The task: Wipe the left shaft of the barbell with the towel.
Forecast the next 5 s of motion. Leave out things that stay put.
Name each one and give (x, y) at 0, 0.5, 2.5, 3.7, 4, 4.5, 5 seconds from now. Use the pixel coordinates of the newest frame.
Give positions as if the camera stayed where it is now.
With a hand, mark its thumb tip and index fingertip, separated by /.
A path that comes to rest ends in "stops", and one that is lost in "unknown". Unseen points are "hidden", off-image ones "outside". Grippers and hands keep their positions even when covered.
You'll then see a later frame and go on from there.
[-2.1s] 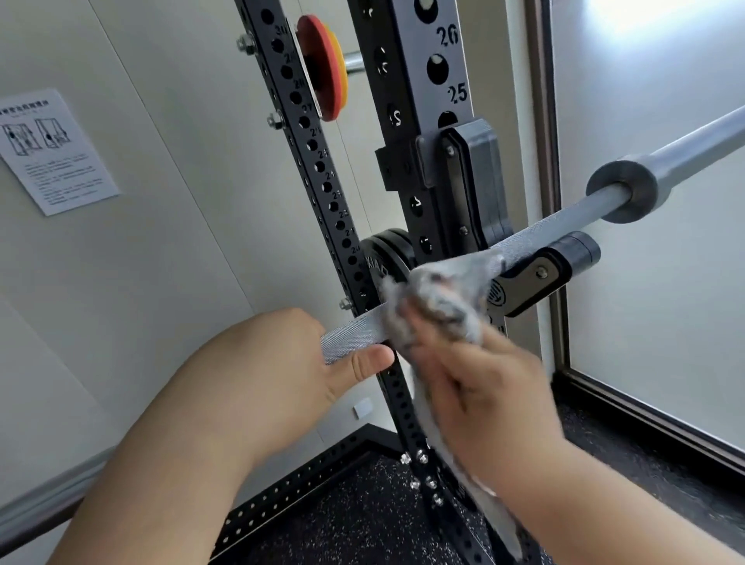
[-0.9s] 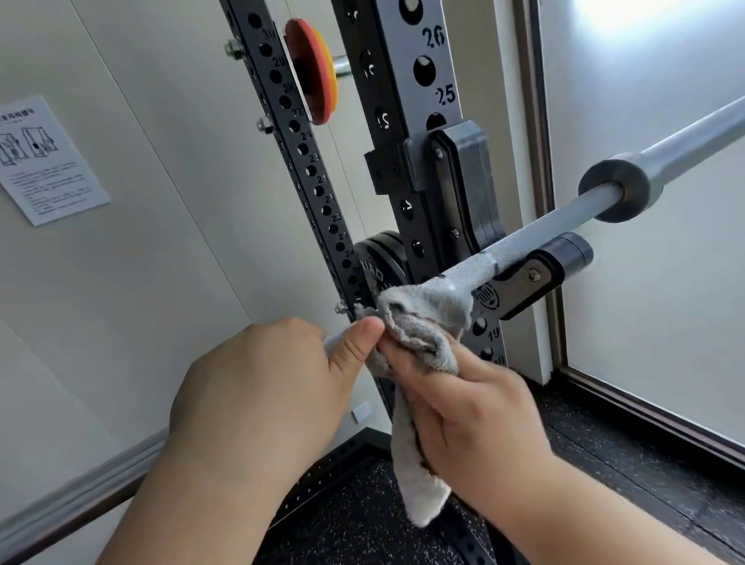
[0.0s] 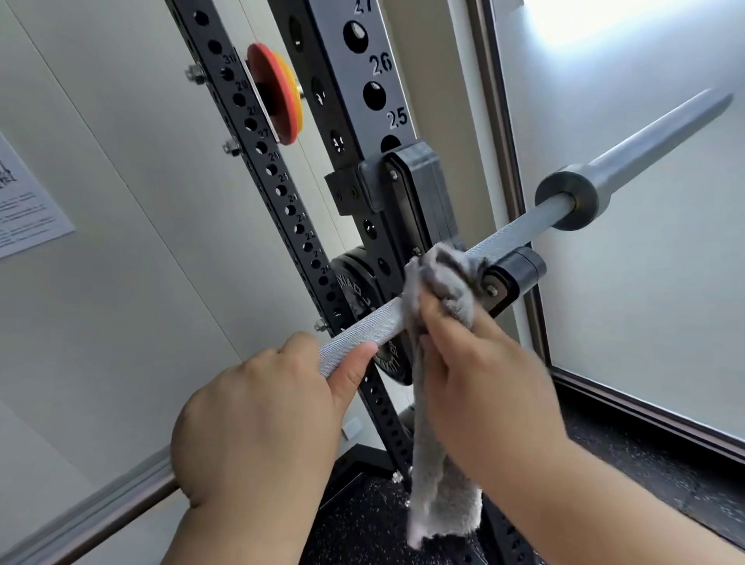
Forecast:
gray towel: (445, 297) (429, 301) (405, 301) (397, 300) (391, 316) (431, 280) (451, 290)
silver barbell: (367, 332) (364, 336) (323, 359) (347, 344) (340, 352) (370, 332) (372, 329)
left hand: (365, 337)/(301, 402) (355, 324)/(300, 393) (290, 337)/(270, 400) (389, 352)/(325, 387) (375, 331)/(328, 383) (324, 307)/(305, 380) (349, 337)/(319, 386)
right hand: (427, 342)/(408, 294) (425, 354)/(404, 292) (393, 364)/(366, 308) (414, 367)/(362, 304) (401, 380)/(353, 322) (435, 350)/(385, 290) (432, 362)/(405, 288)

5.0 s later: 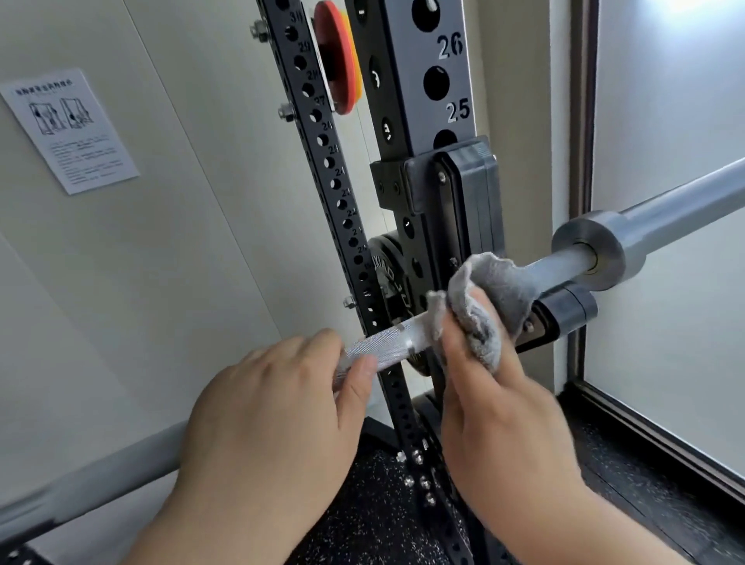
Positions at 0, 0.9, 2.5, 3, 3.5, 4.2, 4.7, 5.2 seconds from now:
gray towel: (483, 315) (404, 355) (517, 280) hidden hidden (622, 238) (576, 265) (618, 243)
silver barbell: (390, 345) (464, 311) (437, 322) hidden hidden (526, 283) (515, 286) (540, 275)
left hand: (363, 350)/(327, 391) (351, 314)/(310, 385) (405, 293)/(356, 367) unknown
right hand: (449, 383)/(433, 305) (384, 421)/(359, 349) (507, 349)/(463, 271) unknown

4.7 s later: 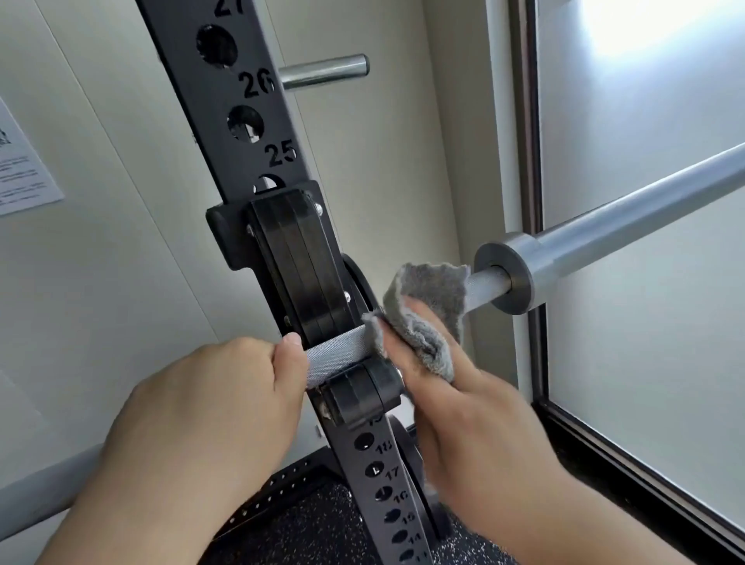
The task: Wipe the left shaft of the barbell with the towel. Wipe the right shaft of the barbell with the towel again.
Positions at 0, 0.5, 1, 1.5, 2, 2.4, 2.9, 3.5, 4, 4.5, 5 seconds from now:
gray towel: (421, 324) (472, 297) (495, 286) (463, 308) (505, 290) (502, 291) (435, 333) (497, 304) (498, 281) (590, 224) (600, 209)
silver barbell: (343, 353) (370, 340) (381, 335) (372, 341) (384, 333) (390, 334) (356, 346) (398, 329) (444, 313) (490, 284) (488, 286)
left hand: (281, 318)/(259, 393) (281, 323)/(265, 406) (284, 346)/(270, 405) (285, 321)/(270, 391) (287, 325)/(272, 394) (284, 328)/(270, 396) (279, 328)/(267, 404) (284, 319)/(268, 391) (468, 341)/(423, 333) (523, 327)/(457, 272) (503, 336)/(433, 296)
right hand: (417, 422)/(372, 326) (452, 372)/(431, 293) (467, 368)/(446, 278) (453, 392)/(420, 303) (482, 364)/(480, 275) (464, 346)/(465, 268) (415, 417)/(390, 328) (462, 380)/(455, 288) (495, 337)/(464, 276) (566, 268)/(533, 222) (588, 231)/(550, 209)

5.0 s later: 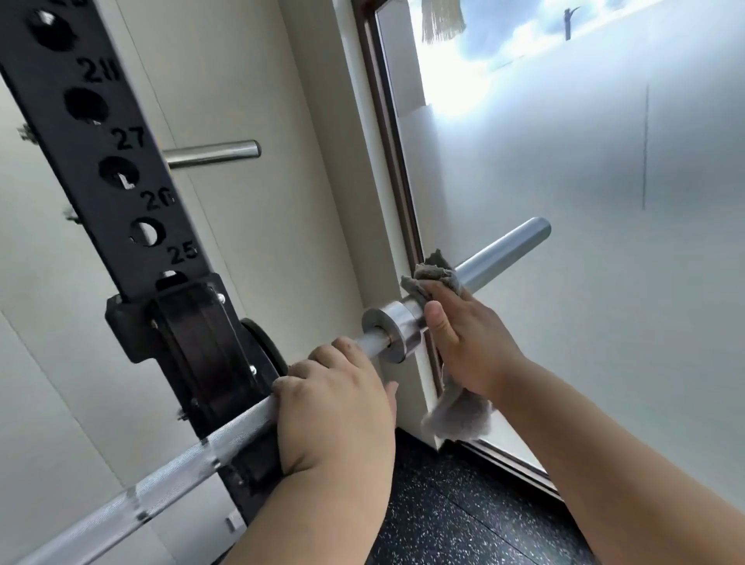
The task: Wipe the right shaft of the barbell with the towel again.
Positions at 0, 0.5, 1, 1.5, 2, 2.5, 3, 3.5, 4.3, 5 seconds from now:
gray towel: (436, 280) (429, 303) (430, 299) (441, 296) (433, 296) (463, 267) (468, 265) (442, 282) (477, 260) (516, 233)
silver barbell: (370, 344) (372, 347) (371, 347) (400, 320) (405, 315) (415, 314) (417, 308) (412, 314) (455, 288) (478, 271)
left hand: (385, 383)/(329, 358) (383, 378)/(328, 352) (369, 369)/(328, 361) (416, 295)/(387, 281) (396, 284)/(390, 292) (387, 281)/(385, 291) (404, 301)/(395, 303) (412, 297)/(395, 296) (446, 270)/(431, 304) (467, 265)/(456, 291)
right hand: (429, 297)/(408, 279) (411, 327)/(401, 297) (408, 334)/(401, 294) (437, 346)/(409, 299) (437, 349)/(401, 297) (454, 295)/(426, 269) (452, 292)/(427, 274) (441, 305)/(409, 288) (478, 278)/(447, 268) (506, 249)/(485, 241)

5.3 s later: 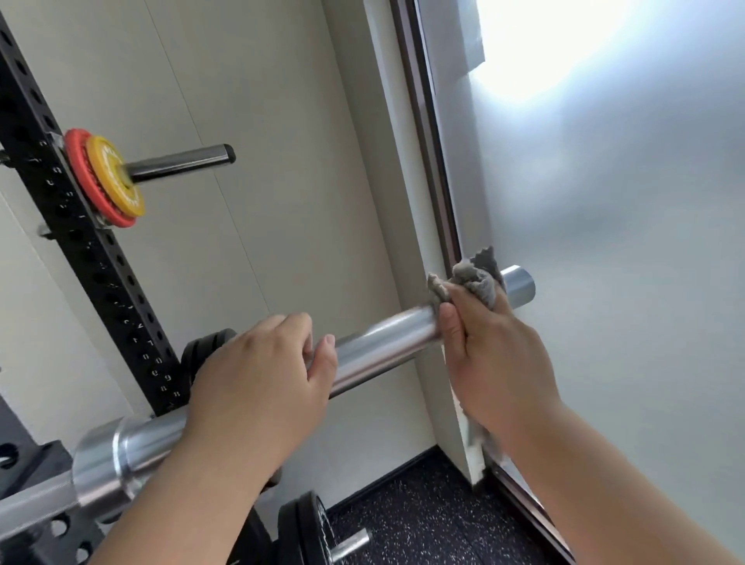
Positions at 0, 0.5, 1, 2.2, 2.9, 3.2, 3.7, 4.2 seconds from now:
gray towel: (475, 282) (450, 297) (496, 283) (520, 377) (420, 311) (472, 287) (387, 326) (258, 383)
silver barbell: (347, 361) (360, 357) (381, 348) (392, 344) (236, 415) (335, 365) (311, 378) (153, 448)
left hand: (324, 331)/(299, 362) (334, 346)/(317, 379) (360, 313)/(330, 360) (363, 325)/(333, 363) (357, 385)/(326, 342) (321, 374)/(313, 350) (312, 407)/(273, 374) (152, 443)/(178, 407)
right hand: (448, 302)/(431, 282) (419, 328)/(403, 302) (474, 305)/(453, 277) (514, 263)/(487, 257) (409, 368)/(376, 308) (457, 329)/(434, 279) (368, 374)/(340, 330) (240, 436)/(220, 391)

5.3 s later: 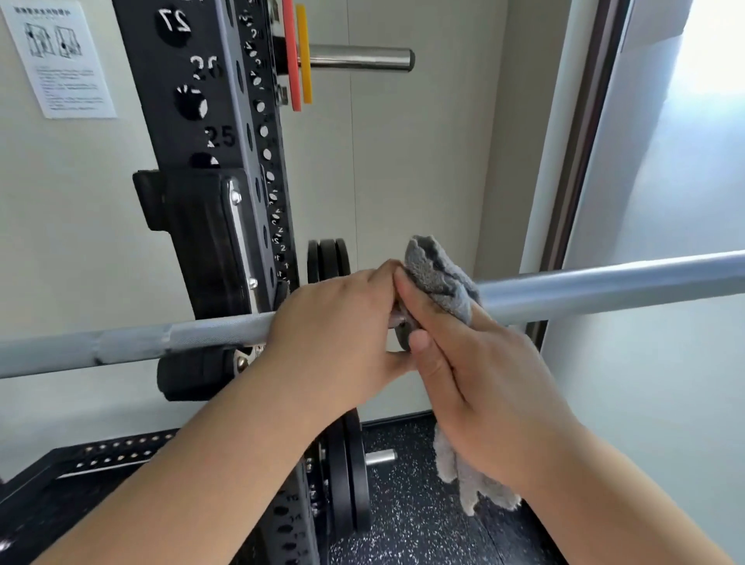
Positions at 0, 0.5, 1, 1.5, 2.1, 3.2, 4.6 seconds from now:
gray towel: (442, 283) (443, 286) (458, 318) (447, 287) (461, 336) (462, 347) (451, 292)
left hand: (433, 333)/(408, 283) (449, 365)/(409, 269) (442, 379)/(404, 246) (431, 368)/(401, 236) (436, 367)/(408, 250) (428, 381)/(421, 251) (424, 377)/(407, 251)
right hand: (421, 328)/(402, 265) (430, 326)/(408, 269) (446, 371)/(425, 302) (419, 328)/(411, 267) (436, 386)/(424, 318) (416, 399)/(422, 321) (412, 337)/(423, 265)

